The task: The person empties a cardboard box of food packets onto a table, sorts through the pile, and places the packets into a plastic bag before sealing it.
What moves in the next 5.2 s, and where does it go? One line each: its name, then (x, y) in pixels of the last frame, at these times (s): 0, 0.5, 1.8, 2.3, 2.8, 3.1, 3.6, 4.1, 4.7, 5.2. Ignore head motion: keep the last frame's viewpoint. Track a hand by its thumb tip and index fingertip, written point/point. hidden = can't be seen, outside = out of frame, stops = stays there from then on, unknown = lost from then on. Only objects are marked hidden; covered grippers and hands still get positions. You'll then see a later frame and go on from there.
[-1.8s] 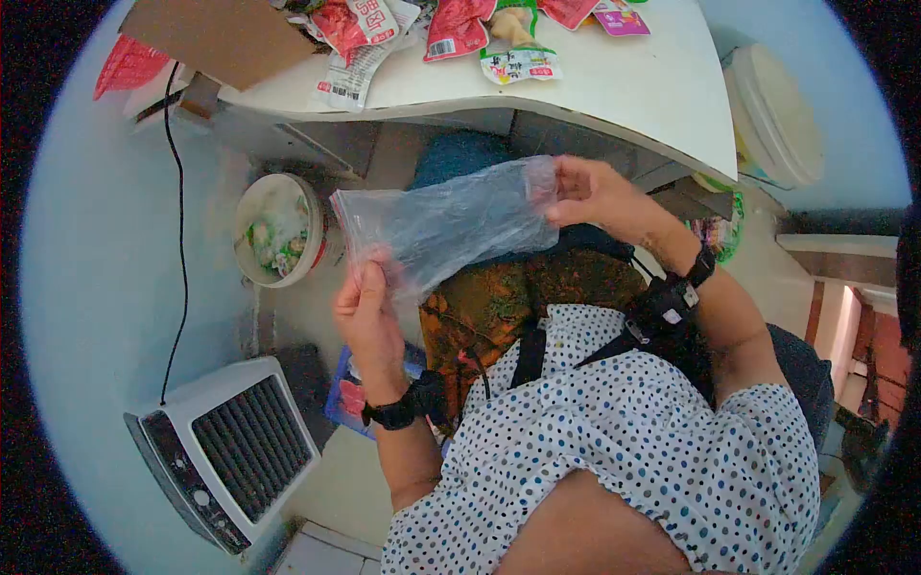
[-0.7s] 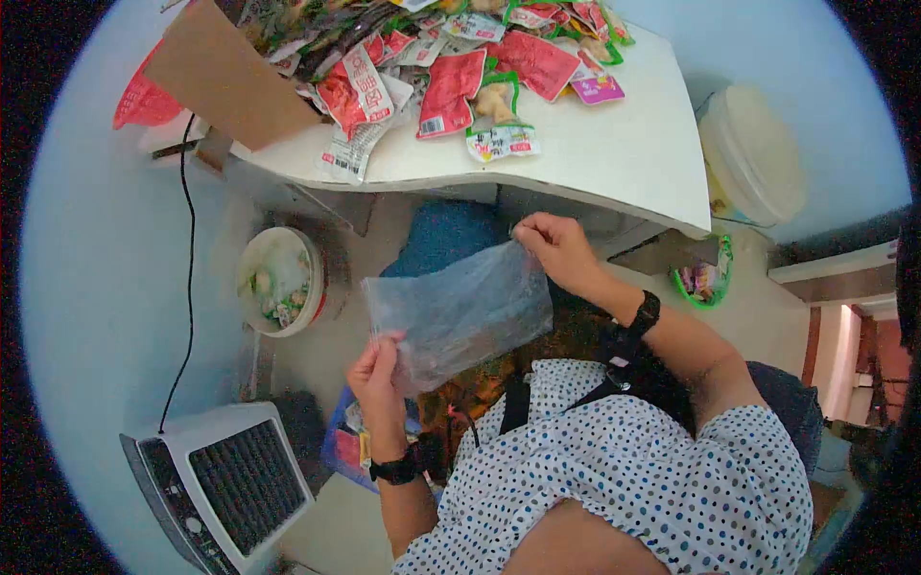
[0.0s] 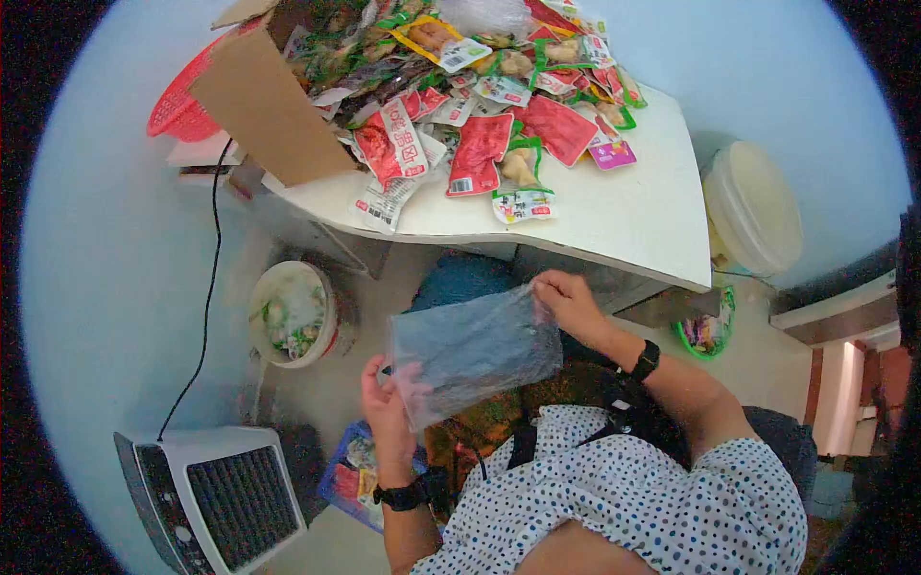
clear zip bag: (472, 352) (459, 354) (356, 370) (376, 322) (452, 201) (471, 205) (496, 202) (470, 205) (472, 206) (474, 215)
white and magenta snack packet: (389, 198) (389, 198) (421, 162) (616, 105) (601, 186) (625, 219) (563, 262) (445, 223) stops
long red and white snack packet: (390, 142) (390, 142) (431, 107) (490, 126) stops
left hand: (401, 376)/(396, 362) (388, 373)/(395, 373) (327, 394)/(322, 389) (351, 338)/(344, 331) (440, 241)/(445, 209) (497, 224)/(503, 200) (545, 231)/(541, 210) (539, 244)/(534, 216) (527, 232)/(518, 204) (530, 274)/(509, 233)
right hand: (535, 285)/(529, 295) (533, 294)/(530, 295) (456, 155)/(445, 142) (628, 130)/(627, 108) (644, 214)/(630, 163) (664, 248)/(650, 207) (591, 272)/(564, 242) (473, 237)/(457, 213) (587, 211)/(578, 205) (616, 150)/(632, 161)

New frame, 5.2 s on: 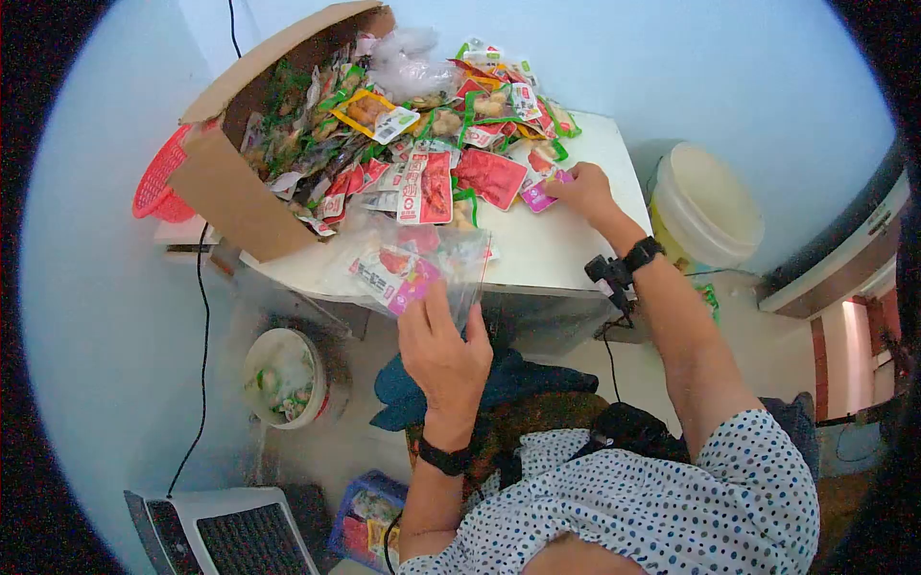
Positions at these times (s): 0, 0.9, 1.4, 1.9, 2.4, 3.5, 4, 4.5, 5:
clear zip bag: (409, 264) (387, 272) (380, 257) (386, 261) (385, 264) (388, 271) (395, 265) (415, 264) (401, 259)
white and magenta snack packet: (391, 276) (379, 281) (361, 275) hidden hidden hidden hidden hidden hidden
white and magenta snack packet: (543, 184) (488, 289) (397, 256) (377, 266) (376, 266) (379, 269) (393, 263) (414, 262) (400, 258)
white and magenta snack packet: hidden hidden hidden hidden hidden hidden (458, 145) (562, 246) (564, 234)
long red and white snack packet: (426, 187) (426, 187) (426, 187) (417, 189) (443, 181) (489, 179) stops
left hand: (469, 309)/(438, 275) (454, 289)/(446, 271) (441, 280)/(431, 267) (436, 281)/(428, 272) (438, 284)/(429, 274) (438, 327)/(402, 300) (417, 304)/(402, 282) (435, 296)/(424, 271) (439, 298)/(432, 290)
right hand: (547, 183)/(567, 189) (513, 279)/(501, 267) (432, 254)/(416, 246) (437, 204)/(423, 182) (454, 227)/(436, 185) (409, 171)/(391, 163) (496, 123)/(497, 122) (551, 196)/(555, 171) (576, 243)/(590, 231)

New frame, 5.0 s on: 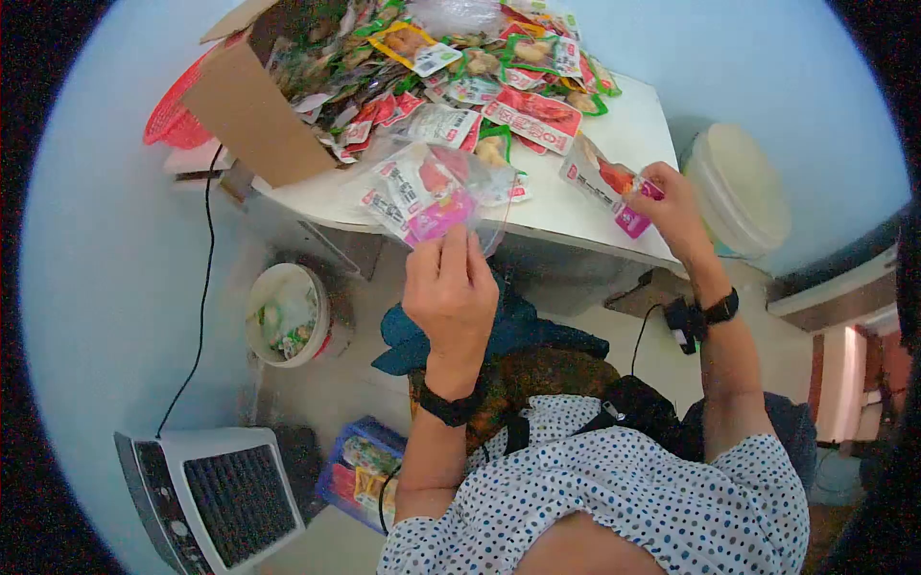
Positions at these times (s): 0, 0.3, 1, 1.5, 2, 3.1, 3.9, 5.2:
clear zip bag: (429, 191) (411, 182) (400, 178) (399, 175) (407, 171) (433, 186) (402, 187) (412, 187)
white and magenta snack packet: (610, 185) (550, 245) (424, 172) (392, 158) (398, 156) (430, 166) (397, 168) (406, 158)
white and magenta snack packet: (446, 126) (446, 126) (446, 126) (446, 126) hidden (621, 177) (541, 252) (376, 193)
left hand: (469, 239)/(462, 229) (454, 228)/(448, 218) (448, 221)/(445, 207) (445, 222)/(439, 211) (452, 233)/(438, 209) (452, 227)/(446, 216) (451, 230)/(441, 218) (451, 228)/(440, 209)
right hand: (622, 197)/(636, 187) (588, 218)/(584, 212) (455, 180)/(440, 170) (519, 149)/(514, 155) (461, 135)/(417, 126) (617, 174)/(644, 155) (579, 233)/(576, 223) (501, 190)/(506, 151)

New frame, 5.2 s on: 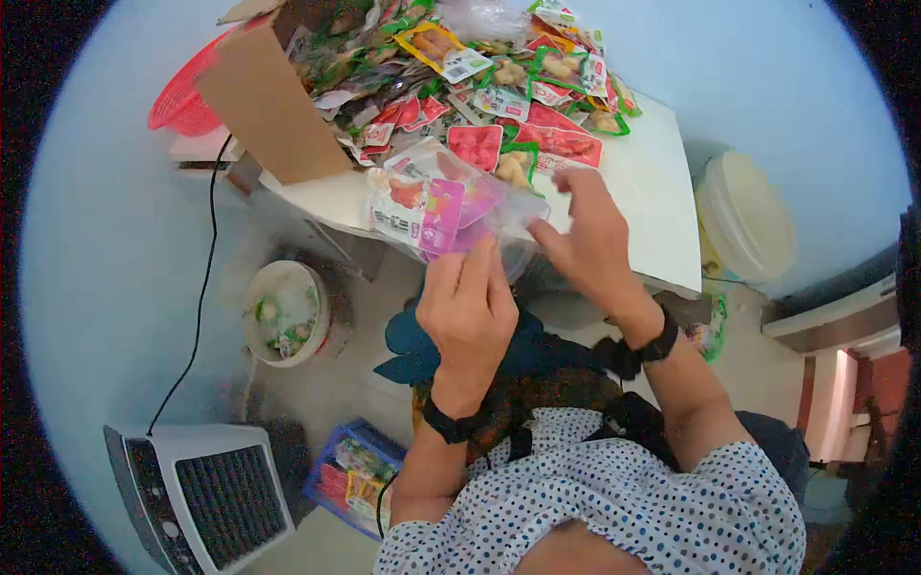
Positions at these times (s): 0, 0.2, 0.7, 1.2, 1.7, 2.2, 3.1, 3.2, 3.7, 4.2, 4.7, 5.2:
clear zip bag: (453, 208) (457, 211) (464, 388) (480, 405) (465, 376) (455, 364) (501, 429) (490, 433) (479, 424) (466, 414) (481, 413) (468, 417)
left hand: (489, 253)/(482, 235) (481, 271)/(466, 246) (349, 394)/(359, 382) (406, 415)/(416, 401) (368, 367)/(372, 354) (387, 351)/(395, 343) (406, 448)/(411, 438) (403, 460)/(409, 449) (390, 449)/(401, 444) (386, 441)/(398, 440) (412, 410)/(414, 416) (407, 397)/(415, 404)
right hand: (534, 218)/(543, 180) (536, 192)/(534, 171) (537, 297)/(528, 289) (535, 338)/(520, 313) (483, 291)/(471, 303) (474, 293)/(476, 285) (554, 382)/(540, 384) (559, 378)/(545, 384) (544, 359)/(532, 371) (508, 395)/(497, 392) (510, 383)/(496, 350) (519, 428)/(503, 409)

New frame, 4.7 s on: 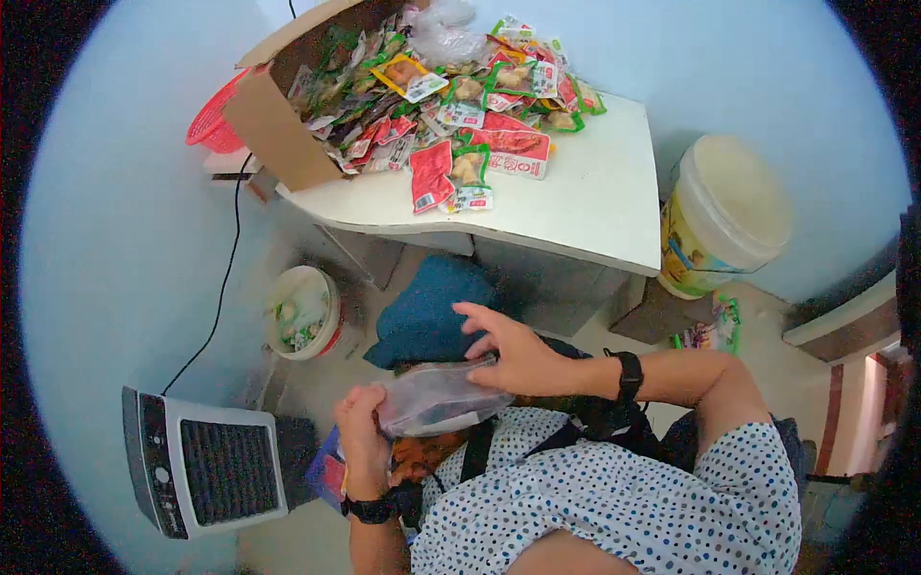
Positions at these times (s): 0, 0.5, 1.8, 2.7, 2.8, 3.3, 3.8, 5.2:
clear zip bag: hidden hidden hidden hidden hidden hidden (461, 8) (372, 287)
left hand: (378, 390)/(379, 396) (377, 380)/(385, 389) (435, 305)/(452, 342) (442, 190)/(422, 160) (449, 192)/(430, 160) (444, 184)/(411, 146) (432, 183)/(397, 151) (270, 283)/(312, 287)
right hand: (472, 366)/(459, 332) (481, 418)/(465, 396) (752, 252)/(760, 257) (484, 57)/(486, 53) (479, 51)/(484, 40) (485, 46)/(490, 48) (504, 16)/(511, 19) (414, 215)/(428, 246)

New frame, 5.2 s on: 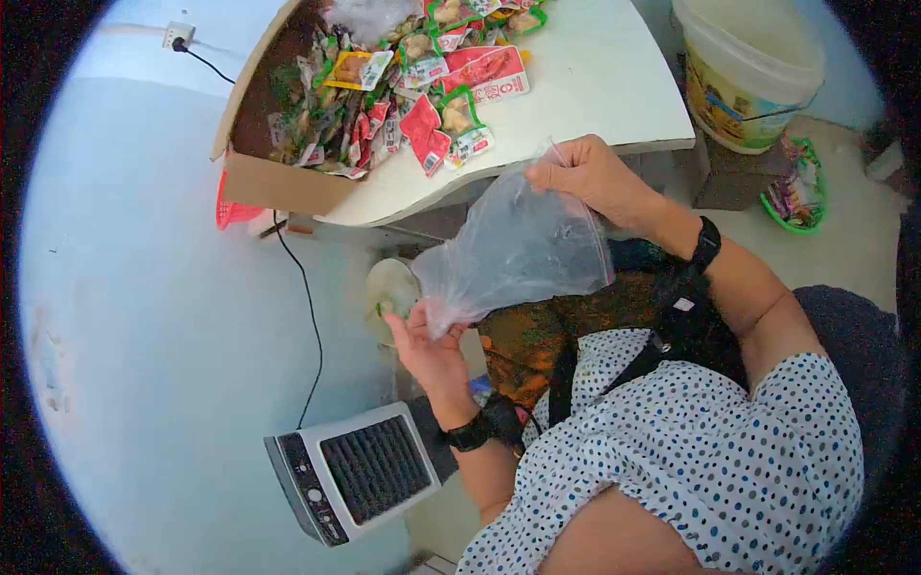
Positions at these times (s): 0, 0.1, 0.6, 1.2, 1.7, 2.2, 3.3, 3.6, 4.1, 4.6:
clear zip bag: (518, 247) (545, 216) (531, 247) (512, 281) (475, 279) (453, 266) (453, 269) (459, 265) (450, 266) (376, 257)
left hand: (390, 314)/(429, 292) (412, 300)/(451, 281) (417, 280)/(432, 284) (420, 298)/(435, 313) (375, 298)/(382, 302) (517, 256)/(479, 258) (473, 284)/(461, 277) (470, 290)/(458, 283) (452, 285)/(447, 280) (367, 284)/(359, 280)
right hand: (527, 174)/(542, 193) (535, 178)/(547, 191) (541, 194)/(553, 202) (542, 221)/(551, 231) (524, 229)/(537, 239) (480, 240)/(506, 243) (478, 239)/(472, 227) (481, 237)/(478, 230) (466, 176)/(442, 152) (454, 172)/(427, 151)

